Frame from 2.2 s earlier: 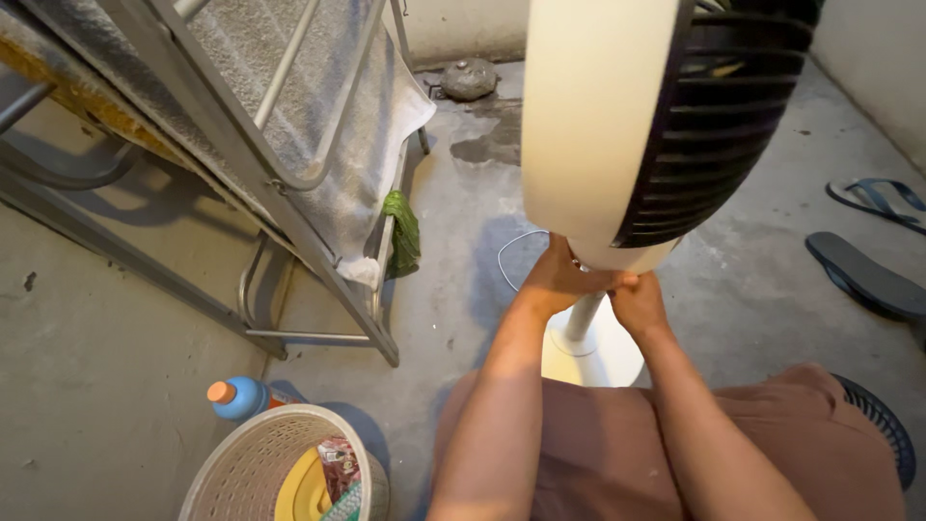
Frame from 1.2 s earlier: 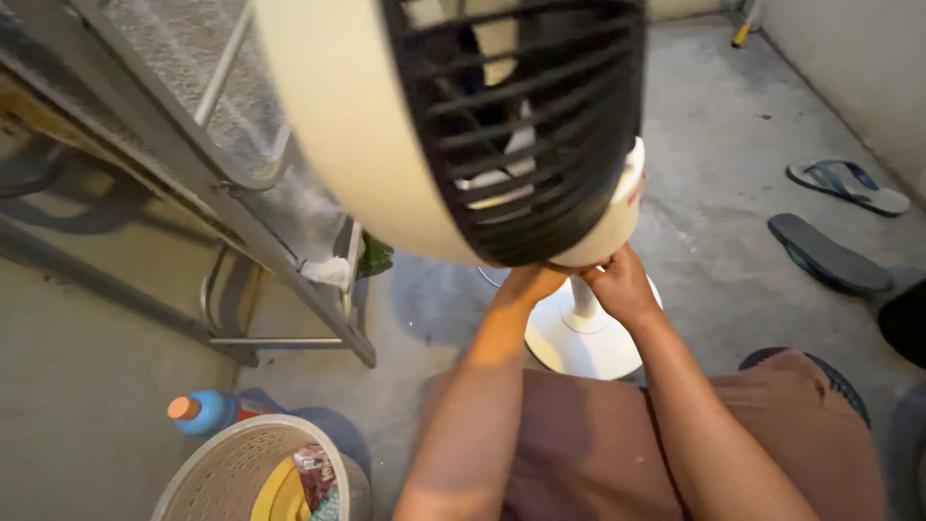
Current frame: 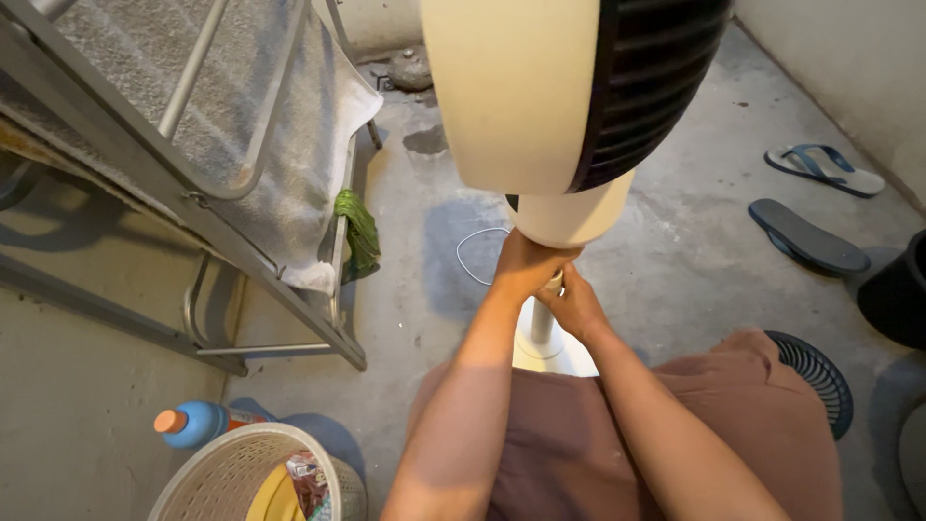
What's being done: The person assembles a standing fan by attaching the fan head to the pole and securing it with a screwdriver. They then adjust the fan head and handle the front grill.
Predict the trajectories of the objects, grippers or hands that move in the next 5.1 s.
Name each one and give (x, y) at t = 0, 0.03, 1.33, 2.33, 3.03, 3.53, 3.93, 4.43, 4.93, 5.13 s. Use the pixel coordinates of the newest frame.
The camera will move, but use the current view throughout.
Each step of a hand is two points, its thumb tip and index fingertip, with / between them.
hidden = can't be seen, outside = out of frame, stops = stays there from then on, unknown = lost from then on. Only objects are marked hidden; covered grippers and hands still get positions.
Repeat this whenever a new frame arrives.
white standing fan: (567, 203) (568, 203) (580, 176) (592, 164) (583, 170) stops
left hand: (579, 245)/(566, 235) (578, 246)/(565, 236) (591, 233)/(558, 211) (597, 220)/(548, 188) (590, 221)/(546, 193) stops
right hand: (536, 290)/(553, 263) (536, 290)/(552, 264) (537, 296)/(539, 269) (519, 293)/(533, 275) (533, 301)/(534, 276) (530, 299)/(530, 278) (531, 288)/(537, 271) (563, 287)/(562, 272) (564, 284)/(560, 268) (549, 299)/(545, 278)

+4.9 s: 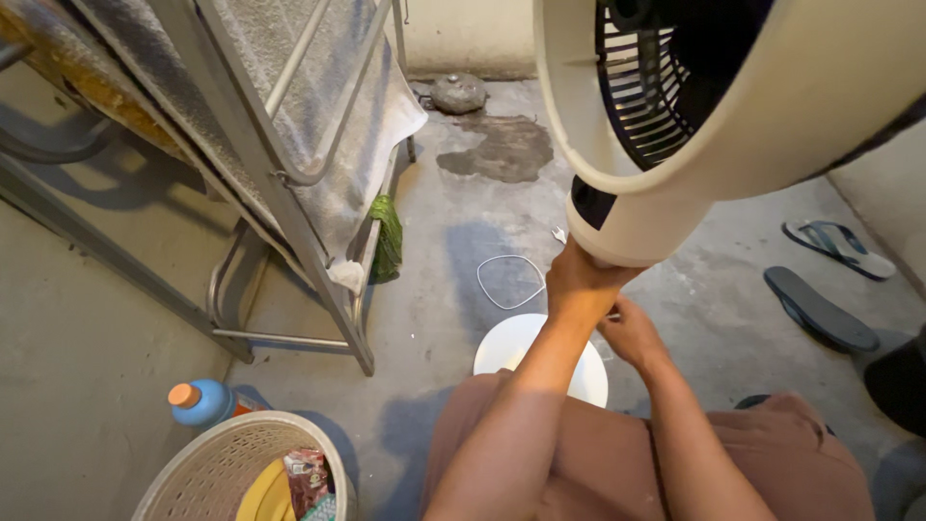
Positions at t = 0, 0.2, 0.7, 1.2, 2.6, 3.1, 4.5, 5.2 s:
white standing fan: (644, 214) (643, 214) (643, 216) (641, 217) (650, 216) (662, 203) stops
left hand: (657, 260)/(602, 221) (655, 258)/(605, 221) (657, 261)/(608, 222) (659, 257)/(605, 222) (653, 267)/(600, 224) (631, 277)/(612, 257) (627, 271)/(614, 259) (639, 279)/(619, 258)
right hand: (595, 318)/(592, 301) (579, 330)/(577, 309) (563, 323)/(566, 305) (557, 322)/(568, 309) (554, 330)/(577, 312) (565, 326)/(573, 314) (571, 325)/(576, 307) (566, 327)/(580, 304)

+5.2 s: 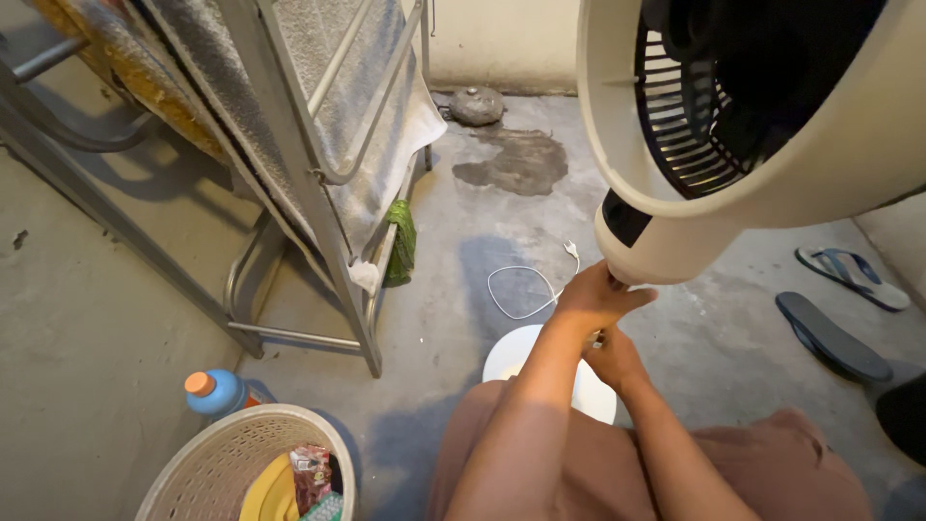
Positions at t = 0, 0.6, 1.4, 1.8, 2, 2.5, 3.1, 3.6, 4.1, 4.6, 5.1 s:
white standing fan: (676, 229) (668, 241) (654, 244) (663, 249) (658, 248) (650, 251) (674, 218) (687, 219) (681, 210) (678, 219) (679, 229)
left hand: (653, 298)/(633, 276) (656, 285)/(634, 279) (656, 286)/(627, 283) (656, 300)/(642, 294) (653, 282)/(640, 269) (637, 275)/(617, 261) (645, 278)/(639, 257) (617, 236)/(623, 224) (633, 218)/(626, 212) (642, 229)/(631, 224) (628, 251)/(628, 254)
right hand: (576, 343)/(590, 322) (574, 342)/(575, 332) (571, 339)/(577, 324) (575, 352)/(576, 336) (571, 346)/(573, 337) (560, 336)/(584, 331) (583, 330)/(592, 300) (600, 334)/(598, 312) (616, 318)/(617, 297) (602, 322)/(608, 311) (615, 322)/(619, 311)

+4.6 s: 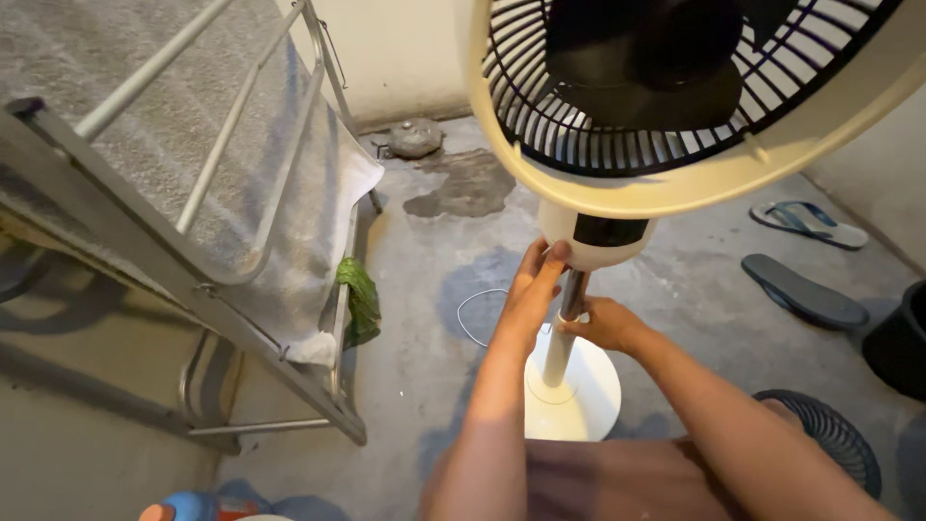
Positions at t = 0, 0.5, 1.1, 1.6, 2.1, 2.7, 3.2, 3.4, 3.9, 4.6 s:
white standing fan: (605, 214) (615, 215) (598, 212) (586, 205) (591, 203) (592, 204) (598, 209) stops
left hand: (559, 245)/(557, 234) (559, 264)/(564, 261) (620, 387)/(620, 384) (647, 410)/(634, 409) (631, 358)/(614, 346) (609, 275)/(577, 251) (605, 255)/(588, 250) stops

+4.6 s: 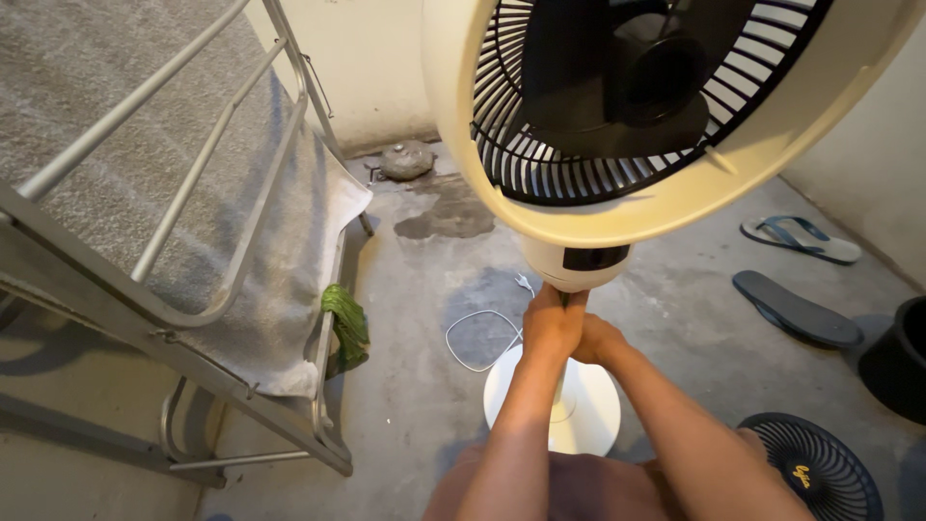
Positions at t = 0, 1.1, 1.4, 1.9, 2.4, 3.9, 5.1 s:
white standing fan: (582, 237) (582, 241) (581, 243) (586, 235) (598, 238) (590, 234) (599, 213)
left hand: (586, 285)/(568, 276) (538, 225)/(529, 207) (511, 227)/(527, 215) (497, 234)/(512, 200) (536, 212)/(494, 166) (606, 263)/(530, 191) (630, 285)/(524, 193)
right hand: (552, 341)/(555, 325) (634, 222)/(608, 211) (636, 225)/(608, 217) (692, 223)/(675, 187) (668, 208)/(739, 157) (672, 212)/(760, 154) (728, 97)/(735, 55)

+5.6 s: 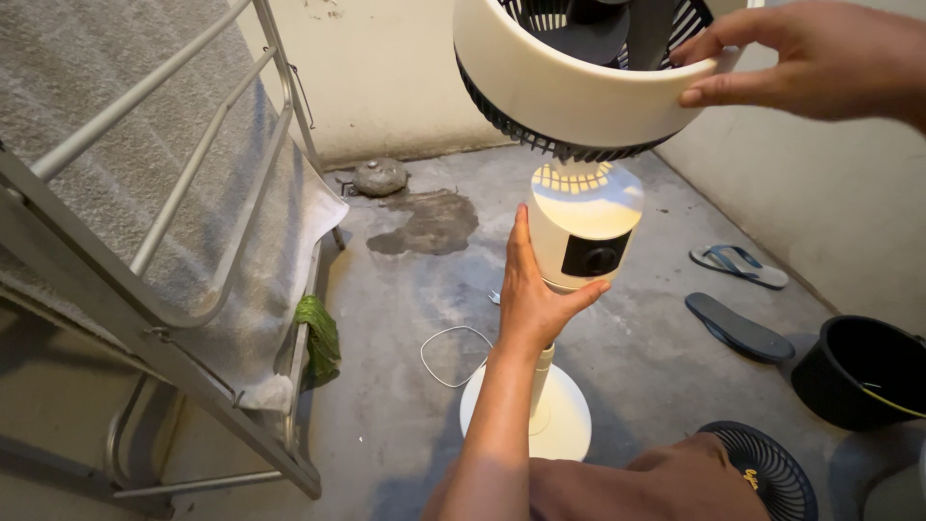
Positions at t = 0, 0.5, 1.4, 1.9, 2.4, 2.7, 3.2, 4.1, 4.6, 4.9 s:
white standing fan: (583, 220) (579, 217) (575, 215) (581, 213) (578, 169) (578, 187) (573, 214) (565, 217) (584, 212) (586, 214)
left hand: (607, 287)/(516, 203) (604, 286)/(515, 203) (602, 283)/(507, 206) (605, 282)/(512, 202) (585, 256)/(519, 204) (593, 263)/(557, 216) (604, 280)/(512, 202) stops
right hand: (684, 97)/(686, 70) (576, 272)/(609, 187) (597, 206)/(589, 218) (651, 191)/(642, 189) (504, 255)/(545, 182) (545, 234)/(536, 222) (610, 177)/(601, 163) (568, 213)/(541, 175) (603, 259)/(618, 255) (597, 255)/(616, 255)

